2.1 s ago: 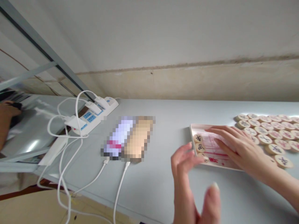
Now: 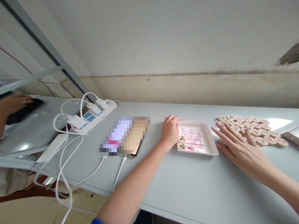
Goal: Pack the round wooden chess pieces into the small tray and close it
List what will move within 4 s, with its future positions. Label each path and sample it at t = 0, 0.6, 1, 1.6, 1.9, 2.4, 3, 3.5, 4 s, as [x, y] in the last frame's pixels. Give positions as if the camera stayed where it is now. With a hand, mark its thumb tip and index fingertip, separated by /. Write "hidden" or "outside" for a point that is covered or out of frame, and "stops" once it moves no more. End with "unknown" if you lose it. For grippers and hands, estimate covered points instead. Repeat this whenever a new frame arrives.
small white square tray: [196, 138] [190, 135] [186, 134] [186, 132] [186, 132] [184, 131] [185, 132] [185, 131] [183, 130]
round wooden chess piece: [181, 140] [181, 140] [175, 135] [204, 119] [212, 122] [217, 123] stops
round wooden chess piece: [182, 146] [182, 146] [182, 146] [182, 146] [182, 146] [172, 139] [197, 122] [206, 124] hidden
left hand: [175, 122]/[182, 121] [172, 119]/[179, 118] [171, 118]/[176, 117] [168, 118]/[174, 116] [168, 118]/[175, 116] [168, 118]/[174, 116] [168, 118]/[174, 116] stops
right hand: [219, 145]/[211, 128] [196, 130]/[186, 121] [181, 135]/[172, 132] [203, 118]/[200, 116] [210, 119]/[206, 120] [176, 137]/[169, 138] [195, 122]/[196, 120] [201, 124]/[202, 124] [201, 120]/[188, 115]

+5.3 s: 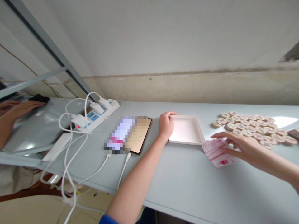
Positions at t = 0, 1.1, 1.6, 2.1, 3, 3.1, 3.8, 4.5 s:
small white square tray: [186, 130] [190, 134] [187, 131] [187, 131] [189, 133] [192, 135] [194, 138] [194, 139]
folded white and red chessboard sheet: [218, 152] [198, 134] [183, 130] [188, 138] stops
round wooden chess piece: [222, 121] [222, 121] [222, 121] hidden hidden hidden [221, 123] [189, 125]
round wooden chess piece: [216, 124] [216, 124] [216, 124] [216, 124] [215, 123] [206, 119] [181, 125] [180, 123]
left hand: [169, 118]/[177, 115] [195, 118]/[195, 114] [180, 125]/[178, 114] [175, 118]/[175, 113] [172, 119]/[174, 118] [175, 120]/[177, 119] [185, 126]/[184, 119] [184, 124]/[185, 120]
right hand: [221, 150]/[211, 137] [197, 127]/[193, 125] [186, 128]/[181, 120] [210, 117]/[205, 114] [211, 121]/[211, 124] [204, 118]/[203, 118] [217, 119]/[215, 118] [191, 126]/[188, 124]

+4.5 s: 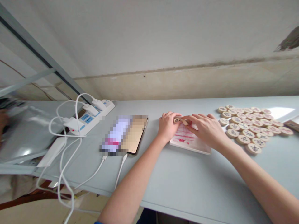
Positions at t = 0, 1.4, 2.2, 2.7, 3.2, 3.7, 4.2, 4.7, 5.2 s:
left hand: [181, 121]/[182, 117] [128, 172]/[119, 163] [127, 201]/[124, 192] [131, 189]/[131, 173] [128, 187]/[131, 174] [130, 186]/[132, 173] [130, 185]/[132, 173] [130, 185]/[131, 169] [131, 185]/[132, 172]
right hand: [187, 123]/[184, 121] [189, 123]/[189, 126] stops

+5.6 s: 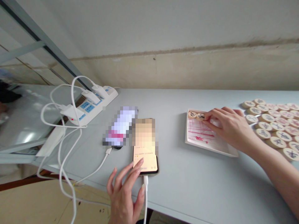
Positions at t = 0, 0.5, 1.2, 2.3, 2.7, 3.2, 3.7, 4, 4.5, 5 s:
left hand: [139, 184]/[141, 171] [148, 167]/[146, 146] [142, 170]/[142, 150] [133, 167]/[132, 149] [139, 168]/[139, 149] [139, 169]/[139, 151] [137, 174]/[138, 155] [131, 205]/[135, 189] [135, 204]/[140, 189] [136, 202]/[142, 190]
right hand: [205, 119]/[207, 121] [204, 120]/[206, 121] [205, 120]/[204, 123] [206, 122]/[200, 123] [205, 120]/[206, 121] stops

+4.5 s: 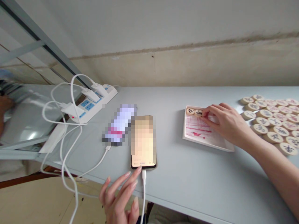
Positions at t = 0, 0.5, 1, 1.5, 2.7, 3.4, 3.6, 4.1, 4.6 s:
left hand: [133, 196]/[138, 182] [134, 194]/[139, 183] [134, 192]/[140, 183] [137, 186]/[140, 171] [136, 186]/[141, 171] [137, 185]/[138, 165] [138, 185]/[138, 164] [138, 181]/[139, 162] [139, 179]/[140, 161]

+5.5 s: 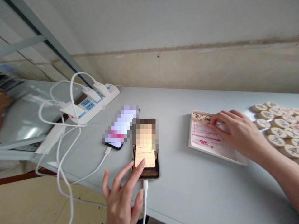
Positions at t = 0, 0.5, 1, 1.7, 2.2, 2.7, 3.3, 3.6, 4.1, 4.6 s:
smartphone with yellowish screen: [146, 149] [146, 149] [146, 149] [147, 150] [144, 147] [152, 137] [145, 146] [139, 150] stops
left hand: [139, 189]/[143, 171] [139, 184]/[145, 166] [139, 191]/[147, 174] [157, 167]/[133, 152] [152, 159]/[129, 142] [166, 134]/[148, 117] [160, 146]/[136, 128] [153, 150]/[134, 132] [149, 153]/[136, 133] [149, 153]/[138, 143]
right hand: [210, 123]/[213, 125] [212, 122]/[213, 125] [211, 122]/[213, 125] [212, 122]/[213, 125] [215, 122]/[213, 125] [215, 123]/[213, 125] [217, 123]/[213, 125] [216, 123]/[213, 124] stops

